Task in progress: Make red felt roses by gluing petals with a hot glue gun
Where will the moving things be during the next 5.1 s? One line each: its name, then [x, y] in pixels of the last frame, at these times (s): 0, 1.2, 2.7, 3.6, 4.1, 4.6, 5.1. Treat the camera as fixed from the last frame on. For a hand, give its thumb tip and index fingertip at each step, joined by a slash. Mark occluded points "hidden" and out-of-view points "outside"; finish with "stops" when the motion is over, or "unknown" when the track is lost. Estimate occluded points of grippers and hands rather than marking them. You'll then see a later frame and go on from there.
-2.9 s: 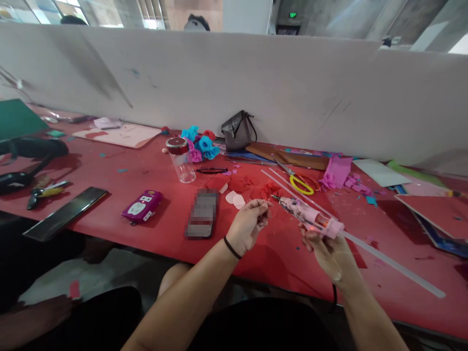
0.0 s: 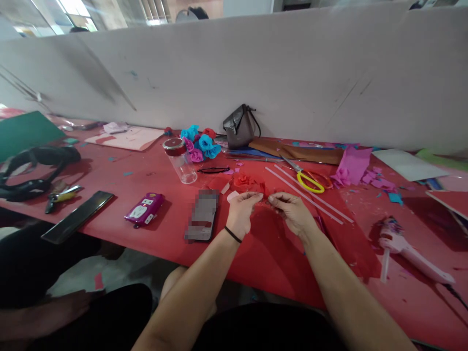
red rose: [249, 185] [244, 183] [258, 184] [275, 188] stops
left hand: [264, 195]/[260, 197] [269, 196]/[263, 200] [270, 196]/[266, 204] [286, 202]/[282, 214] [284, 199]/[278, 211] [287, 201]/[283, 213] [287, 207]/[282, 215]
right hand: [268, 199]/[270, 199] [264, 203]/[267, 198] [272, 198]/[277, 194] [280, 191]/[286, 194] [278, 197]/[284, 197] [279, 193]/[284, 196] [279, 193]/[294, 187]

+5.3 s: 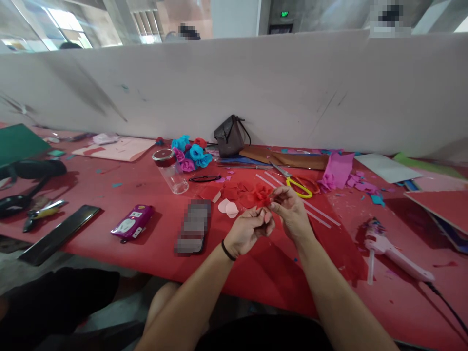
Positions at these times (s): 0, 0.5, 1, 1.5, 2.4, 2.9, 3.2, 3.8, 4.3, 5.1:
left hand: [270, 216]/[266, 223] [267, 214]/[264, 228] [267, 212]/[263, 213] [255, 206]/[255, 205] [257, 207]/[259, 214] [258, 205]/[260, 207] [260, 205]/[260, 203] [260, 205]/[258, 205] [262, 207]/[261, 205] [263, 215]/[262, 200]
right hand: [267, 204]/[276, 196] [263, 211]/[265, 213] [262, 207]/[262, 207] [262, 205]/[261, 206] [261, 208]/[259, 209] [258, 208]/[258, 211] [257, 209]/[256, 211] [258, 210]/[256, 212] [258, 210]/[257, 214] [264, 210]/[261, 210]

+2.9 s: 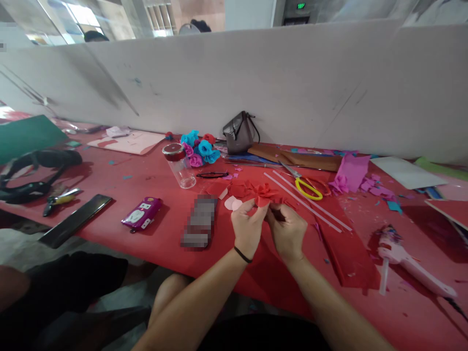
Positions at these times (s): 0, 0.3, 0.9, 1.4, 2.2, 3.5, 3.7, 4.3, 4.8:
red rose: [265, 195] [266, 196] [268, 195] [268, 195] [274, 201] [257, 197] [259, 203] [266, 210] [263, 205]
left hand: [266, 204]/[268, 206] [269, 204]/[269, 202] [269, 204]/[267, 204] [272, 206]/[270, 204] [272, 214]/[271, 199] [264, 205]/[262, 204] [265, 212]/[262, 206] [270, 214]/[268, 220] [270, 213]/[266, 213]
right hand: [267, 207]/[266, 210] [265, 207]/[264, 210] [266, 209]/[264, 211] [266, 209]/[264, 213] [272, 209]/[269, 209] [268, 214]/[264, 211] [267, 216]/[268, 199] [269, 218]/[272, 210] [269, 215]/[273, 199]

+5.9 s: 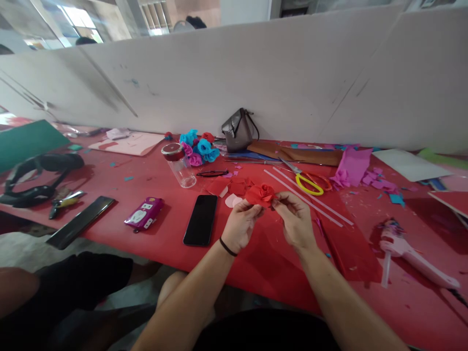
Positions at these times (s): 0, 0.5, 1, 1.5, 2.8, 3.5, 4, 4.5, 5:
pink hot glue gun: [409, 253] [409, 253] [396, 248] [385, 243] [311, 238] [398, 257] [405, 267] stops
red rose: [260, 196] [259, 194] [256, 193] [270, 206] [273, 207] [262, 194] [268, 198] stops
left hand: [266, 205]/[260, 202] [265, 204]/[258, 204] [259, 204]/[255, 206] [268, 217]/[265, 216] [267, 218]/[264, 216] [261, 209]/[255, 211] [263, 212]/[260, 214] [265, 215]/[262, 215] [265, 216]/[260, 213]

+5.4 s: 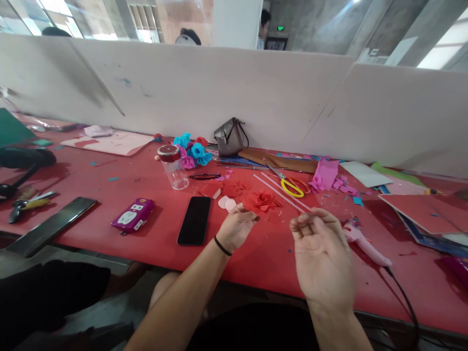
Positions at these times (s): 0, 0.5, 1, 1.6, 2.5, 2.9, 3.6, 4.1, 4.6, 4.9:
red rose: [260, 202] [264, 207] [263, 208] [271, 217] [268, 213] [260, 203] [263, 206] stops
left hand: [260, 213]/[255, 208] [265, 214]/[262, 209] [264, 215]/[260, 208] [271, 223]/[269, 222] [270, 222]/[266, 220] [265, 214]/[263, 213] [267, 220]/[266, 214] [270, 223]/[267, 221] [271, 214]/[269, 214] [268, 210]/[267, 209]
right hand: [311, 219]/[310, 215] [274, 209]/[280, 206] [280, 213]/[288, 207] [297, 195]/[290, 197] [290, 205]/[288, 200] [269, 218]/[269, 208] [268, 215]/[270, 215] [275, 216]/[273, 215] [295, 224]/[294, 222] [290, 232]/[289, 228]

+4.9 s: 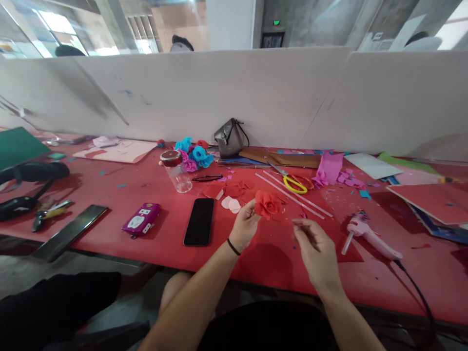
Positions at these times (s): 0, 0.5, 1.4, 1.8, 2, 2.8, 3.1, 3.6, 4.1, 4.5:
red rose: [268, 205] [254, 194] [261, 200] [242, 191] [234, 185] [255, 199] [251, 196] [259, 199] [213, 179] [226, 181]
left hand: [269, 209]/[268, 207] [261, 203]/[259, 207] [265, 205]/[262, 204] [248, 197]/[245, 196] [238, 193]/[236, 190] [258, 205]/[255, 203] [257, 204]/[254, 197] [265, 206]/[261, 202] [220, 187]/[215, 192] [231, 191]/[227, 195]
right hand: [292, 229]/[292, 225] [277, 236]/[275, 241] [264, 208]/[265, 206] [268, 209]/[265, 206] [272, 203]/[269, 203] [266, 203]/[261, 211] [279, 199]/[277, 203] [258, 207]/[260, 200] [268, 202]/[267, 209] [252, 200]/[255, 197]

